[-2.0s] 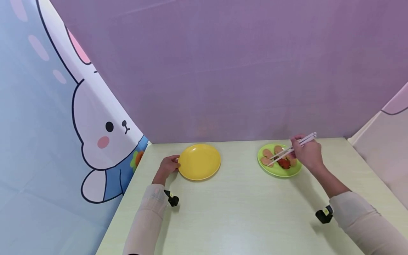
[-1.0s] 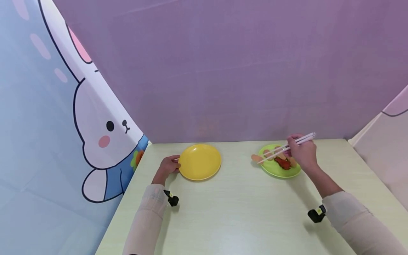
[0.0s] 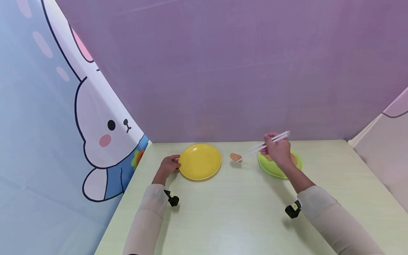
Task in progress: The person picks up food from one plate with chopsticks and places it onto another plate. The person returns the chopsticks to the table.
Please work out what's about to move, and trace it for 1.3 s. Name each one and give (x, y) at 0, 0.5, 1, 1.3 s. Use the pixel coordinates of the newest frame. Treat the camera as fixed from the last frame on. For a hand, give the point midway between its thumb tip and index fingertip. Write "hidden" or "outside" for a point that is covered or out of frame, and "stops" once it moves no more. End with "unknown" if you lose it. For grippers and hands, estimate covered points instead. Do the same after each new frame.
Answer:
pair of white chopsticks: hidden (257, 146) (249, 148) (243, 149)
small tan chicken nugget: hidden (230, 155) (222, 157) (218, 157)

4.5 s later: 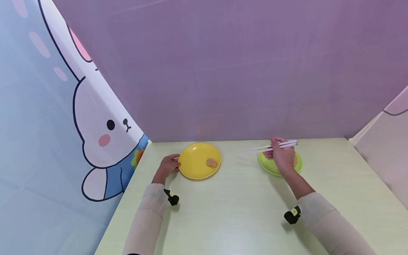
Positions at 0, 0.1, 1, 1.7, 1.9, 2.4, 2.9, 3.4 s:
pair of white chopsticks: hidden (272, 148) (285, 151) (290, 151) (292, 151) stops

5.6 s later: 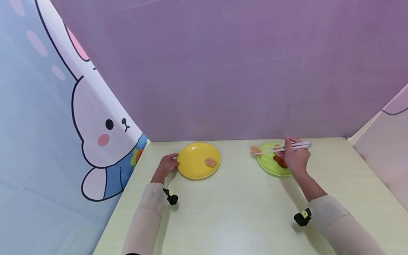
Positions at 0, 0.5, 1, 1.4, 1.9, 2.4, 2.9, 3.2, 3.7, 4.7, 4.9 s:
pair of white chopsticks: (282, 149) (273, 148) (265, 148) (258, 148) (251, 149) (244, 149) (237, 149) (235, 150) stops
small tan chicken nugget: (256, 151) (247, 150) (239, 151) (234, 151) (227, 152) (221, 152) (216, 153) (214, 153) (213, 153) stops
right hand: (285, 139) (276, 138) (267, 138) (260, 139) (252, 139) (246, 139) (239, 139) (236, 141) stops

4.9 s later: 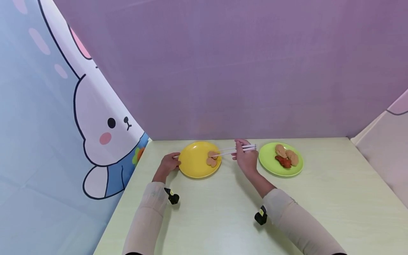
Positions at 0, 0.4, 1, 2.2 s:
pair of white chopsticks: (234, 152) (240, 149) (254, 147) (287, 147)
right hand: (235, 141) (241, 139) (257, 137) (287, 138)

